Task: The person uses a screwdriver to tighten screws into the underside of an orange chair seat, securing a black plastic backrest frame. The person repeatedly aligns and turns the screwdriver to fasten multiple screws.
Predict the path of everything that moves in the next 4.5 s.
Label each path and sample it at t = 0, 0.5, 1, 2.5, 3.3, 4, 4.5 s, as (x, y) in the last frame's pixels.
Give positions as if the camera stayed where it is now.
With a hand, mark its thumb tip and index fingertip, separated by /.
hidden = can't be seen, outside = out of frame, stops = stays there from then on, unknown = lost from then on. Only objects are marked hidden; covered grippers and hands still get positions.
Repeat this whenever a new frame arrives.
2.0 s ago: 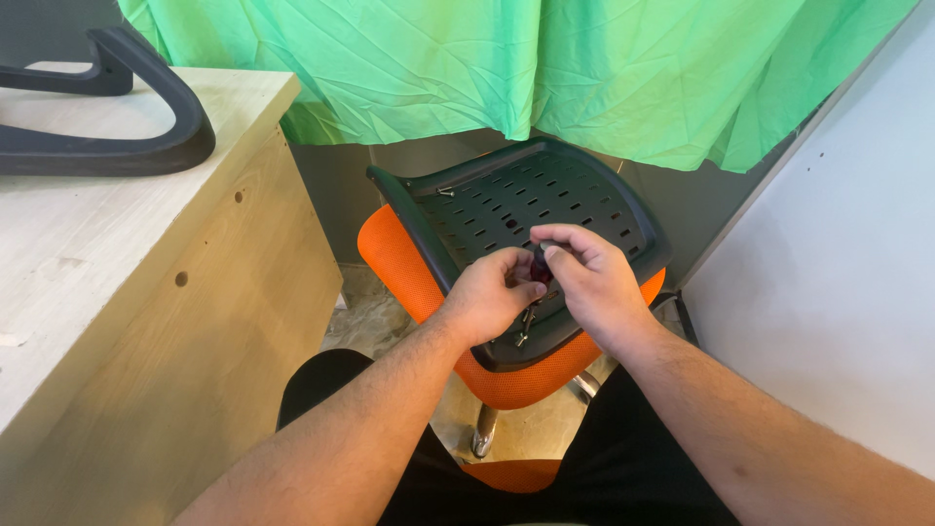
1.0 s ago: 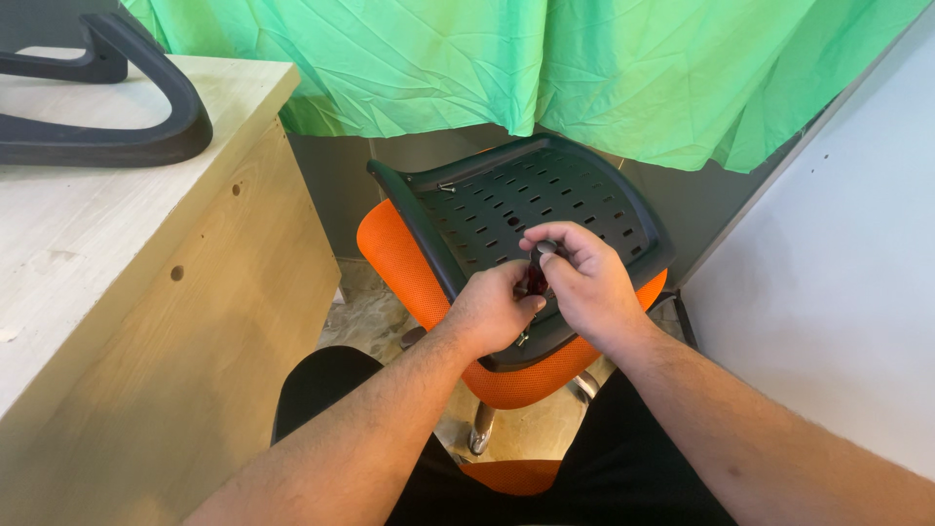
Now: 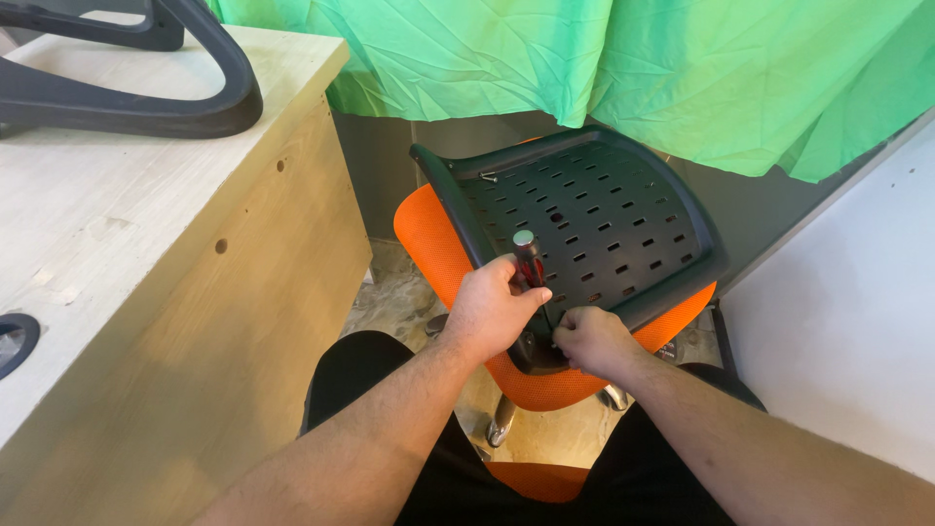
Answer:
red-handled screwdriver: (530, 269) (518, 262) (518, 262) (516, 262) (518, 261) (505, 252) (492, 243)
silver screw: (555, 343) hidden hidden hidden hidden hidden (678, 295)
left hand: (547, 296)/(536, 281) (536, 286)/(523, 273) (535, 287)/(523, 272) (533, 286)/(521, 273) (536, 285)/(523, 272) (528, 269)/(511, 262) (516, 259)/(499, 251)
right hand: (560, 334)/(565, 346) (556, 337)/(566, 335) (559, 343)/(568, 324) (556, 342)/(560, 324) (561, 339)/(568, 335) (561, 314)/(549, 312) (578, 260)/(567, 249)

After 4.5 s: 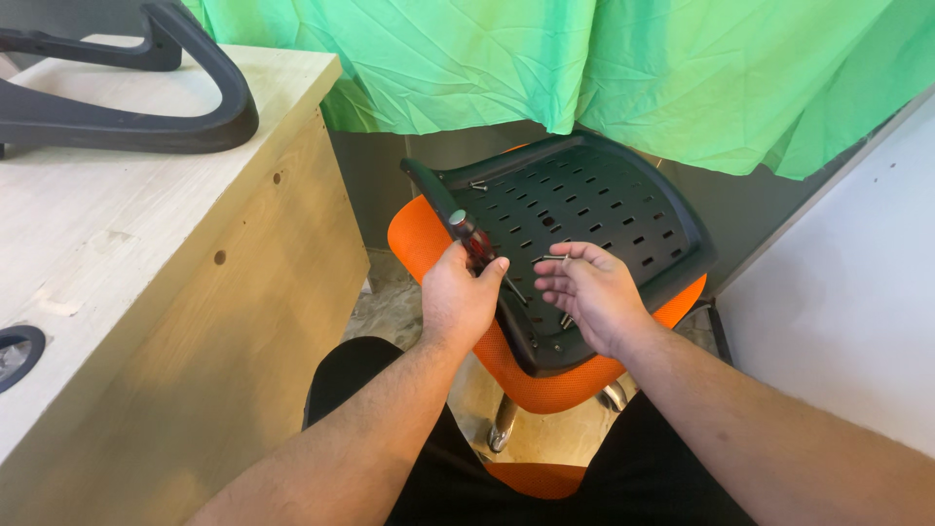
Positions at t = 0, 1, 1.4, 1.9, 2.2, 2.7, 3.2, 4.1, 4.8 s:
red-handled screwdriver: (479, 248) (569, 269) (595, 276) (605, 258) (557, 256) (554, 260) (623, 260) stops
orange swivel chair: (541, 386) (527, 346) (531, 347) (557, 346) (547, 345) (540, 350) (581, 365) (588, 394) (588, 394)
left hand: (503, 263)/(487, 256) (534, 306)/(540, 286) (570, 316)/(568, 293) (563, 295)/(565, 270) (514, 300)/(498, 267) (513, 303)/(505, 284) (591, 321)/(572, 298) (601, 268)/(608, 272) (524, 319)/(541, 306)
right hand: (565, 263)/(554, 252) (571, 293)/(579, 273) (601, 299)/(608, 279) (602, 278)/(609, 261) (554, 272)/(558, 255) (554, 276)/(559, 257) (622, 274)/(628, 257) (615, 284)/(606, 273) (608, 281)/(604, 273)

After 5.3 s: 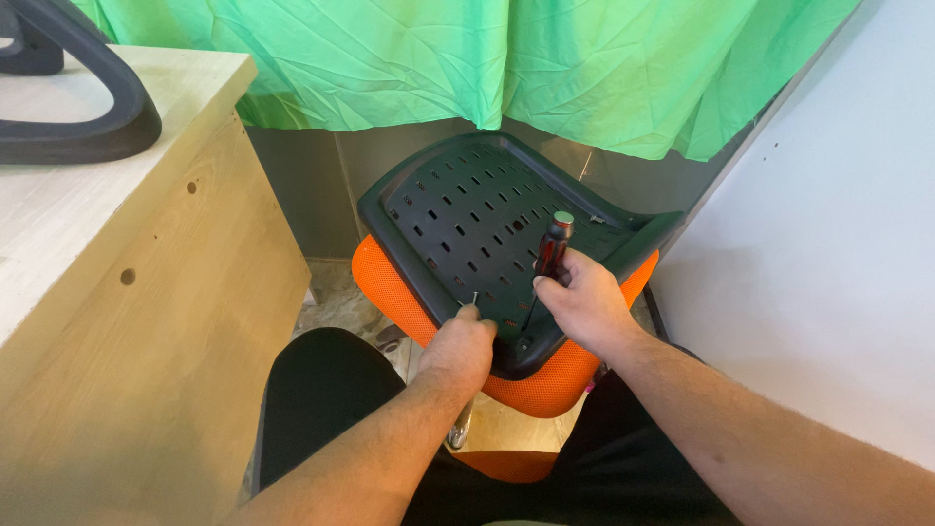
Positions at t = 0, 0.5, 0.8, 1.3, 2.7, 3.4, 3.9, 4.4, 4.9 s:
red-handled screwdriver: (549, 259) (552, 256) (549, 258) (556, 248) (536, 256) (535, 254) (526, 252) (522, 255) (512, 262)
left hand: (472, 350)/(485, 340) (474, 357)/(486, 346) (485, 338)/(491, 330) (502, 332)/(498, 317) (503, 333)/(510, 328) (512, 340)/(508, 333) (507, 337)/(507, 334) stops
right hand: (539, 282)/(536, 272) (542, 280)/(539, 272) (541, 286)/(538, 274) (546, 268)/(546, 263) (528, 277)/(554, 204) (526, 276)/(553, 202) (521, 252)/(532, 200) (519, 252)/(518, 208) (510, 247)/(499, 213)

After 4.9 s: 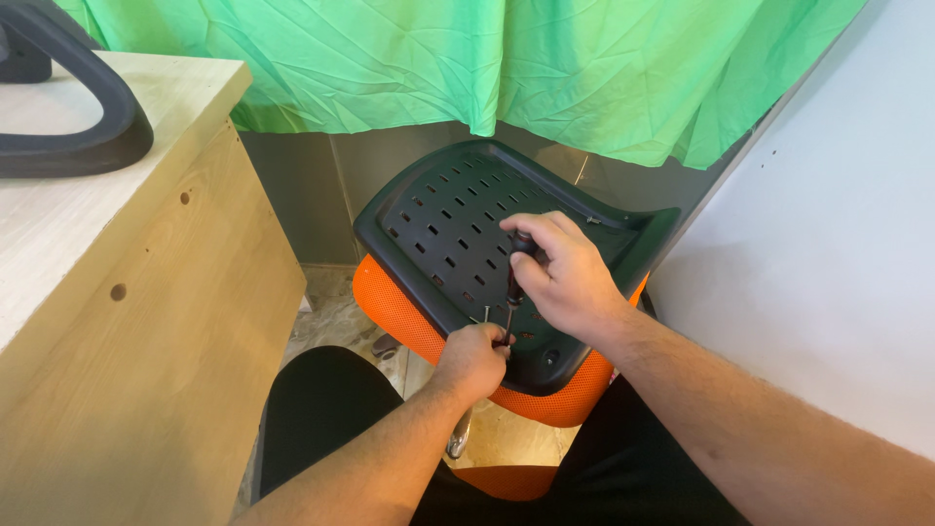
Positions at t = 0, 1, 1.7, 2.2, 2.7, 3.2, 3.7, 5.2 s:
silver screw: (507, 343) (520, 360) stops
left hand: (509, 348)/(511, 341) (531, 304)/(515, 283) (533, 287)/(520, 280) (539, 296)/(520, 258) (529, 287)/(528, 264) (528, 290)/(524, 274) (527, 291)/(527, 280) (532, 294)/(532, 285)
right hand: (516, 256)/(504, 222) (520, 260)/(513, 221) (527, 250)/(523, 238) (528, 250)/(525, 239) (532, 246)/(518, 230) (534, 258)/(516, 238) (523, 260)/(516, 238) (533, 267)/(514, 253)

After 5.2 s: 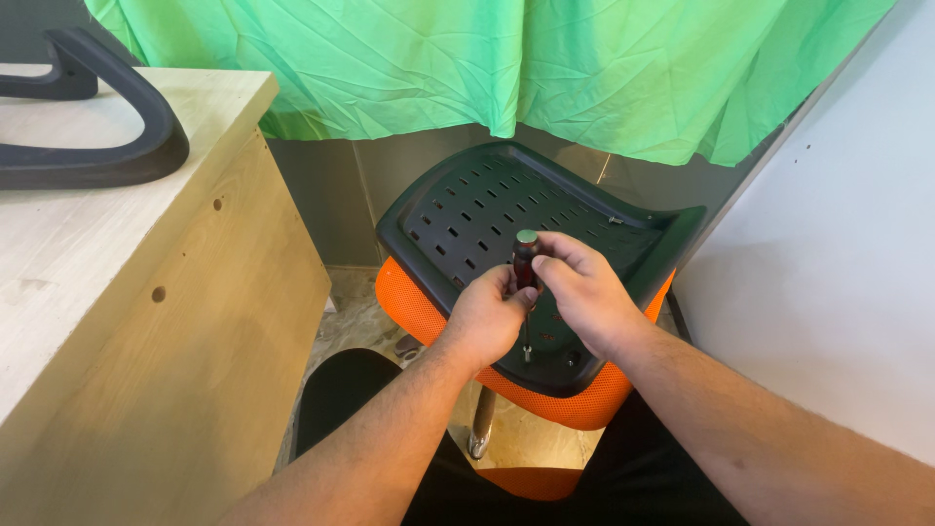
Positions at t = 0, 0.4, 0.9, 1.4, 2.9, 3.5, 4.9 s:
left hand: (538, 290)/(539, 282) (544, 297)/(528, 281) (538, 293)/(538, 282) (541, 286)/(543, 279) (521, 349)/(518, 341) (520, 349)/(521, 345) (541, 295)/(523, 284)
right hand: (539, 264)/(520, 250) (529, 269)/(525, 251) (536, 260)/(518, 249) (538, 263)/(529, 228) (527, 267)/(506, 226) (518, 282)/(501, 238) (524, 276)/(518, 228)

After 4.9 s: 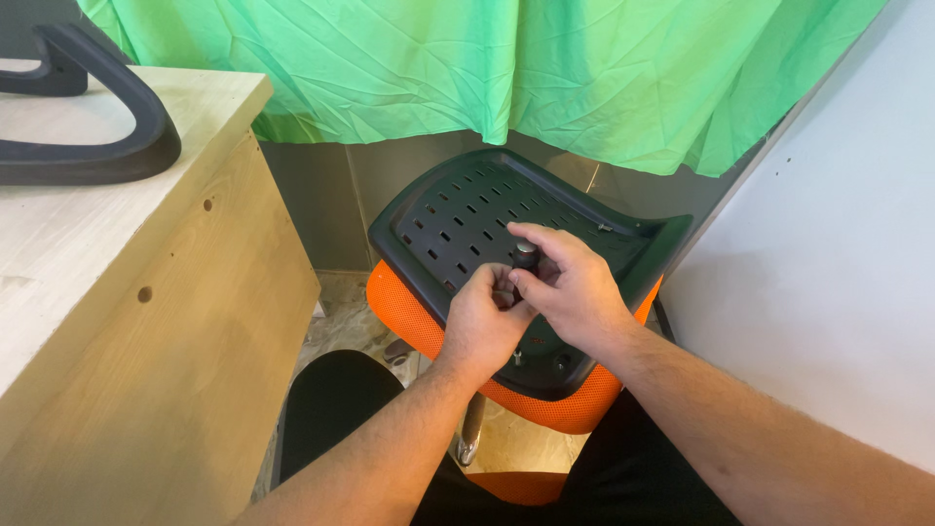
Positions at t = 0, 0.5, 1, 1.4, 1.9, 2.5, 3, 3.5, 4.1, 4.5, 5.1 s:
left hand: (537, 298)/(519, 287) (540, 298)/(525, 278) (536, 294)/(517, 282) (544, 299)/(524, 282) (534, 295)/(530, 282) (532, 294)/(533, 283) (533, 292)/(528, 286) (531, 324)/(520, 302) (517, 353)/(518, 345) stops
right hand: (521, 280)/(516, 231) (531, 271)/(520, 259) (524, 276)/(518, 245) (530, 270)/(526, 257) (534, 268)/(520, 257) (533, 267)/(518, 255) (530, 273)/(525, 226) (523, 271)/(514, 238) (515, 282)/(509, 249) (521, 283)/(507, 241) (520, 279)/(507, 234)

